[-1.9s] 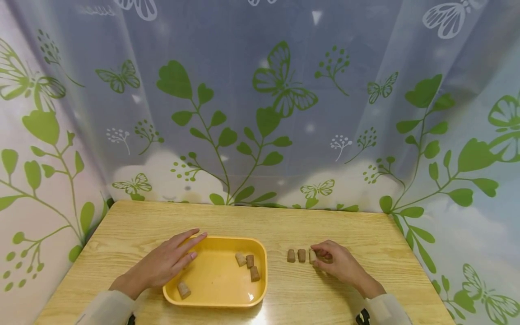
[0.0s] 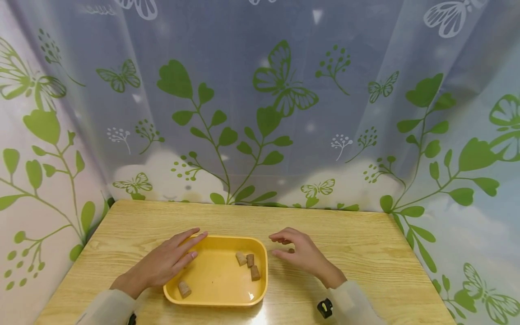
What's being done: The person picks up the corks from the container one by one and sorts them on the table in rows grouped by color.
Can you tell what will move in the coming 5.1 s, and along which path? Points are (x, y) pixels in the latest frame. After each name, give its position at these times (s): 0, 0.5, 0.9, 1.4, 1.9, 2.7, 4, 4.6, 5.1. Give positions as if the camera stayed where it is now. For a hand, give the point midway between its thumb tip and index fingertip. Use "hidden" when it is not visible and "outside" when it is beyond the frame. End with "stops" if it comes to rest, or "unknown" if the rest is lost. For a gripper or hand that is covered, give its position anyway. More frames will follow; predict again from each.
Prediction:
right hand: (270, 241) (260, 243) (253, 243) (245, 247) (240, 249) (241, 254) (235, 256) (236, 252) (243, 250)

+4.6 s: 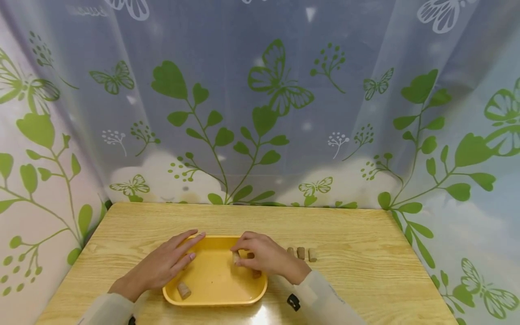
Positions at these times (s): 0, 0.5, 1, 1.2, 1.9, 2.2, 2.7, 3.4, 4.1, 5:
light beige cork: (236, 257) (243, 253) (253, 249) (260, 247) (279, 243) (288, 243) (300, 243) (319, 244) (323, 250) (324, 254)
right hand: (235, 252) (241, 250) (252, 245) (258, 243) (276, 240) (283, 239) (296, 239) (313, 239) (319, 244) (320, 247)

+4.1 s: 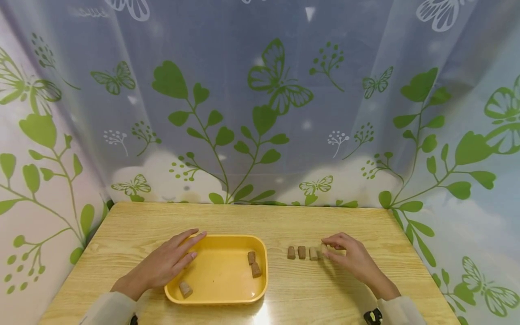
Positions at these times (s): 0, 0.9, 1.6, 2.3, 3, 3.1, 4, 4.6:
right hand: (320, 243) (320, 246) (319, 246) (320, 245) (317, 238) (314, 237) (291, 237) (274, 237)

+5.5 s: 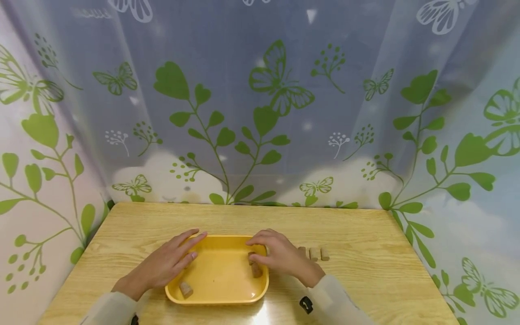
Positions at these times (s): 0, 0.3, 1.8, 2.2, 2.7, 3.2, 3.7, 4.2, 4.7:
brown cork: (251, 257) (251, 257) (232, 273) (220, 288) (216, 296) (215, 293) (218, 282) (231, 268) (243, 260)
brown cork: (257, 271) (257, 271) (242, 283) (234, 293) stops
right hand: (248, 246) (246, 250) (235, 258) (222, 274) (217, 286) (217, 285) (221, 276) (232, 263) (244, 256)

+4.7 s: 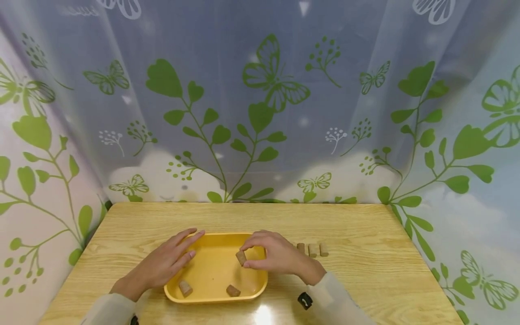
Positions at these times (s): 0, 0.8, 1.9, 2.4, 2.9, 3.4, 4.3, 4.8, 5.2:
brown cork: (241, 258) (268, 244) (302, 240) (319, 241) (329, 241) (334, 243) (335, 248) stops
right hand: (242, 254) (269, 241) (300, 236) (316, 237) (326, 237) (330, 237) (332, 241) stops

